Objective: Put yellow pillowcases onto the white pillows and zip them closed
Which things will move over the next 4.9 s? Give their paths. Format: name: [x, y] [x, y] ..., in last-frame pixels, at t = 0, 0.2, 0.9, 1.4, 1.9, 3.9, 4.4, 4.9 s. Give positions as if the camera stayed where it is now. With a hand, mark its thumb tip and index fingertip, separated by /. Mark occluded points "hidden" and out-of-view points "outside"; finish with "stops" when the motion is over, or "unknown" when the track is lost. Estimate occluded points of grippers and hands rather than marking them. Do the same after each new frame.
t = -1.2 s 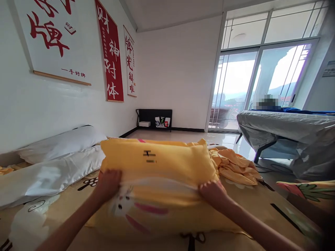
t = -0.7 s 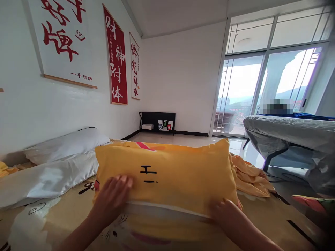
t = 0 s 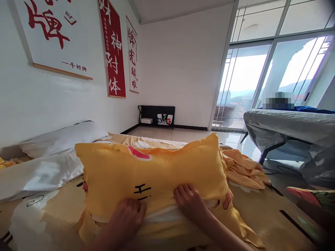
yellow rabbit-print pillowcase: [154, 195] [156, 198] [156, 194] [159, 188] [159, 187] [163, 196] [168, 200] [172, 194]
white pillow insert: [160, 213] [160, 217] [163, 210] [164, 191] [166, 194] hidden hidden hidden
left hand: [135, 213]/[140, 213] [136, 208]/[141, 208] [136, 208]/[140, 210] [139, 193]/[143, 196] [140, 186]/[147, 188] [124, 149]/[118, 158] [136, 156]/[131, 163] unknown
right hand: [180, 193]/[179, 198] [182, 192]/[181, 195] [205, 189]/[198, 190] [188, 198]/[183, 195] [194, 206]/[195, 214] [197, 154]/[198, 157] [192, 167]/[199, 175] [194, 156]/[200, 165]

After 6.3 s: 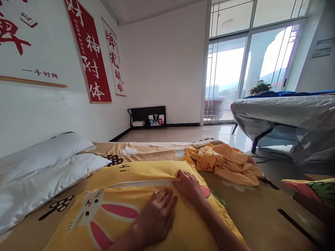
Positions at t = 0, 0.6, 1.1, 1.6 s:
yellow rabbit-print pillowcase: [144, 206] [145, 207] [134, 214] [136, 206]
white pillow insert: [144, 184] [142, 182] [137, 184] [135, 184]
left hand: [174, 215]/[179, 198] [180, 191]/[181, 180] [178, 200]/[176, 193] [175, 194]/[174, 193]
right hand: [177, 181]/[178, 178] [186, 174]/[183, 175] [184, 176]/[181, 175] [176, 173]/[174, 172]

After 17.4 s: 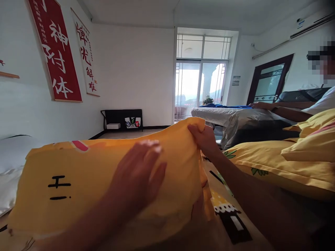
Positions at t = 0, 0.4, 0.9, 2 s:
yellow rabbit-print pillowcase: [113, 192] [130, 183] [138, 188] [125, 186]
left hand: [166, 158]/[165, 145] [178, 114]/[169, 116] [179, 115]/[174, 116] [170, 113]/[170, 114]
right hand: [186, 125]/[189, 133] [172, 101]/[176, 109] [175, 126]/[177, 125] [186, 172]/[186, 173]

